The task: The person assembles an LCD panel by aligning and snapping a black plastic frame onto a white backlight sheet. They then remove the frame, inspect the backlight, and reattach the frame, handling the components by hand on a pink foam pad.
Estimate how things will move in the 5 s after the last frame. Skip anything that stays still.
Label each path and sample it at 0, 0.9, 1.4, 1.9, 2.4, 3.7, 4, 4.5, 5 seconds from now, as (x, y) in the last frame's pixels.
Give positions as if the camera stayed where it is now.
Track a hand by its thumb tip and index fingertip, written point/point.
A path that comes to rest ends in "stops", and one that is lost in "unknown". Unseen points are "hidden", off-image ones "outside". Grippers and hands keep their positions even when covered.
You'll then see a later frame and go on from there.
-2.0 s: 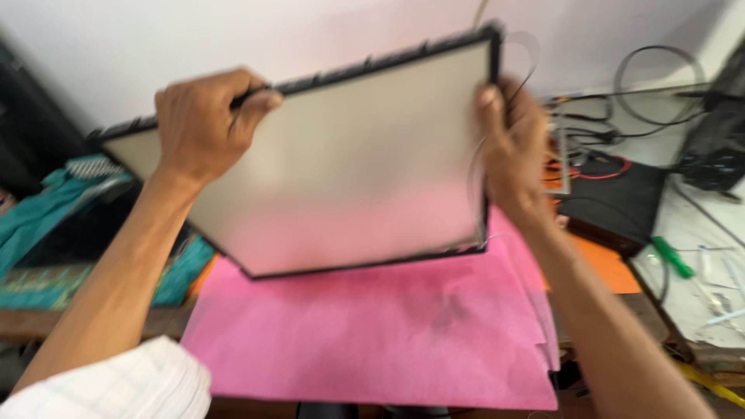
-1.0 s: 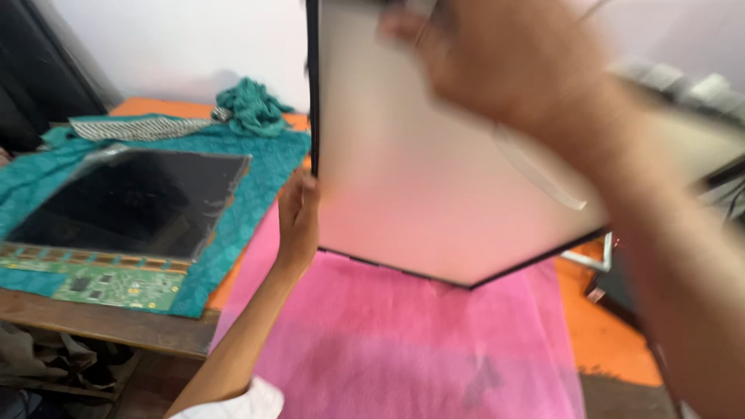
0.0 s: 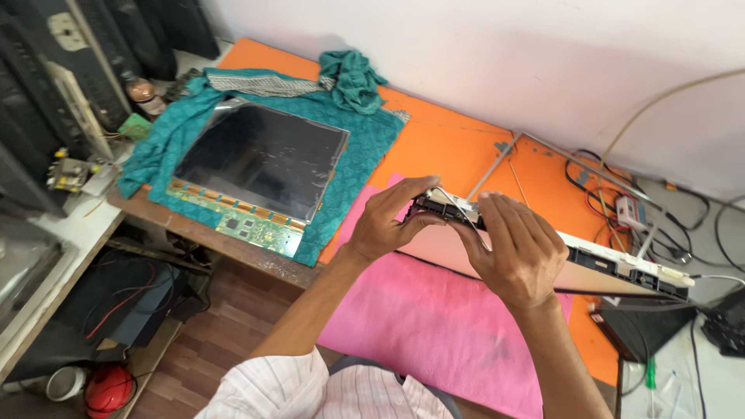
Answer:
white backlight panel with black plastic frame: (512, 250) (530, 225) (532, 218) (527, 219) (525, 227) (543, 231) (538, 230) stops
left hand: (439, 218)/(434, 180) (459, 204)/(453, 158) (459, 197)/(439, 178) (432, 188)/(446, 175) (446, 190)/(449, 175) (459, 202)/(464, 175) (461, 197)/(464, 176) (466, 213)/(463, 178) (438, 214)/(458, 181)
right hand: (458, 215)/(483, 195) (478, 203)/(507, 187) (489, 202)/(505, 208) (485, 208)/(496, 210) (507, 232)/(549, 228) (504, 233)/(541, 202) (510, 213)/(530, 194) (510, 212)/(531, 195) (517, 209)/(538, 192)

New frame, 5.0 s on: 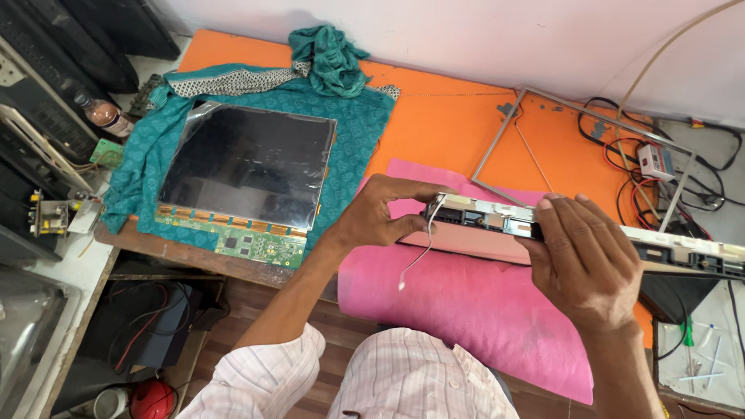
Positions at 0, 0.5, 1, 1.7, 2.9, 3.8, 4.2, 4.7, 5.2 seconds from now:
left hand: (430, 230)/(446, 191) (435, 232)/(459, 191) (414, 209)/(439, 192) (407, 202)/(422, 173) (452, 209)/(427, 160) (454, 215)/(425, 176) (458, 220)/(433, 177) (475, 230)/(451, 182) (481, 233)/(451, 186)
right hand: (518, 223)/(540, 201) (517, 219)/(536, 195) (711, 274)/(724, 256) (697, 250)/(698, 244) (657, 239)/(697, 219) (705, 256)/(705, 237) (706, 269)/(706, 248) (674, 255)/(714, 238) (687, 256)/(708, 242)

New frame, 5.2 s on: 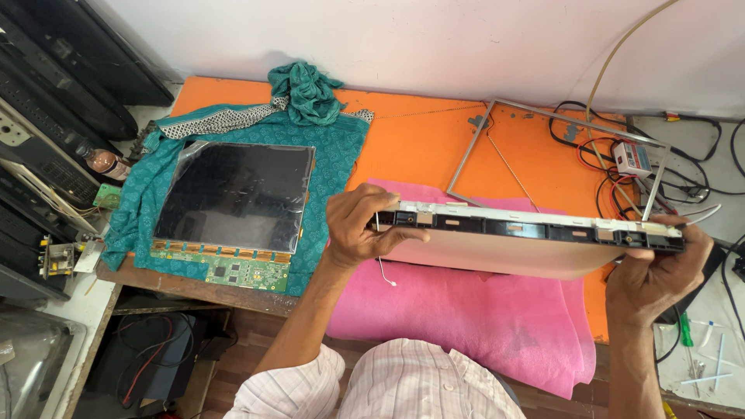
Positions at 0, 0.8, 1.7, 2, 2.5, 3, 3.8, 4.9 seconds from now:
white backlight panel with black plastic frame: (498, 248) (478, 237) (477, 223) (473, 215) (469, 223) (469, 234) (478, 244) (485, 252)
left hand: (428, 240)/(394, 199) (391, 220)/(383, 210) (408, 233)/(391, 205) (414, 220)/(395, 191) (406, 220)/(389, 191) (410, 227)/(394, 205) (406, 214)/(383, 192) (389, 226)/(378, 182)
right hand: (631, 245)/(660, 230) (583, 246)/(605, 219) (534, 252)/(556, 230) (525, 240)/(557, 220) (544, 242)/(551, 236) (537, 254)/(547, 247) (581, 241)/(594, 240) (607, 247)/(618, 255)

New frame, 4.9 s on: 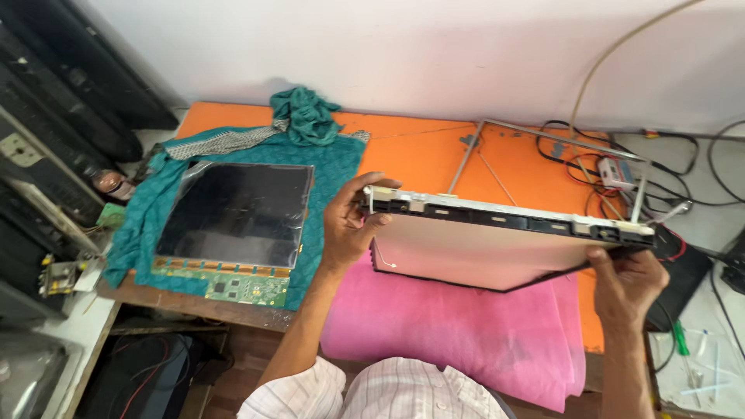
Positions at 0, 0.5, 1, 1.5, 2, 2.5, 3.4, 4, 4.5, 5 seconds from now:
left hand: (388, 221)/(378, 182) (393, 218)/(381, 187) (396, 219)/(383, 189) (410, 233)/(402, 193) (415, 235)/(396, 197) (414, 226)/(407, 187) (418, 228)/(400, 195) (432, 218)/(405, 188) (444, 222)/(413, 187) (573, 238)/(565, 201)
right hand: (591, 244)/(602, 252) (592, 247)/(604, 250) (594, 251)/(603, 241) (597, 249)/(607, 249) (602, 248)/(604, 248) (574, 246)/(652, 233) (461, 223)/(482, 206) (614, 268)/(657, 272) (548, 270)/(551, 262) (554, 266)/(565, 253)

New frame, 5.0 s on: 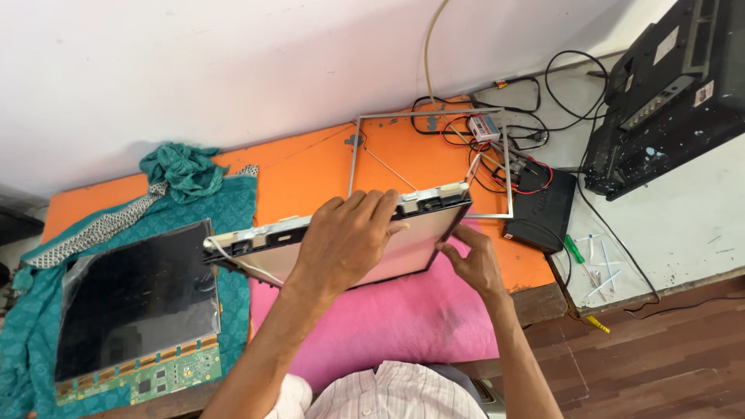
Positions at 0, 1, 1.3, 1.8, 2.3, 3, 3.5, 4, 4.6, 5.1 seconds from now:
white backlight panel with black plastic frame: (355, 247) (401, 222) (386, 224) (382, 224) (377, 224) (389, 223) (406, 218) (410, 211) (424, 210) (419, 214)
left hand: (406, 227)/(389, 195) (429, 216)/(399, 191) (422, 210)/(390, 187) (408, 214)/(390, 190) (391, 208)/(385, 190) (414, 208)/(395, 196) (487, 204)/(479, 183) (489, 199)/(483, 187) (495, 197)/(490, 184) (490, 199)/(471, 177)
right hand: (438, 241)/(444, 225) (448, 217)/(471, 182) (439, 242)/(450, 210) (437, 243)/(441, 225) (436, 238)/(436, 227) (440, 230)/(449, 206) (449, 220)/(458, 201) (448, 216)/(463, 189) (467, 203)/(475, 187) (461, 203)/(467, 191)

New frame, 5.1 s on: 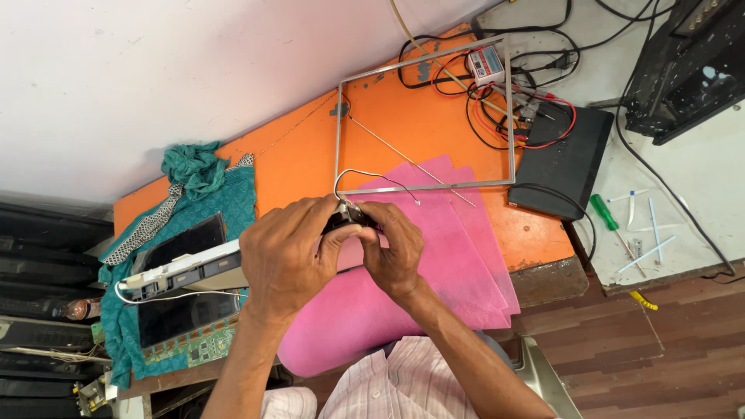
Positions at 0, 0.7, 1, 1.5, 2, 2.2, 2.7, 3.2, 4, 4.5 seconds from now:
white backlight panel with black plastic frame: (274, 258) (267, 260) (259, 266) (256, 276) (232, 285) (230, 285) (224, 287) stops
left hand: (363, 224)/(336, 201) (333, 250)/(296, 201) (307, 260)/(279, 231) (285, 269)/(268, 242) (281, 272)/(264, 255) (274, 271)/(262, 254) (266, 276)/(255, 246) (268, 273)/(255, 239) (272, 273)/(261, 247) (271, 291)/(250, 248)
right hand: (352, 222)/(364, 204) (358, 226)/(368, 212) (358, 236)/(372, 215) (369, 231)/(384, 212) (299, 260)/(286, 218) (299, 259)/(288, 225) (296, 256)/(276, 227) (291, 253)/(276, 238) (293, 253)/(272, 238) (294, 260)/(275, 240)

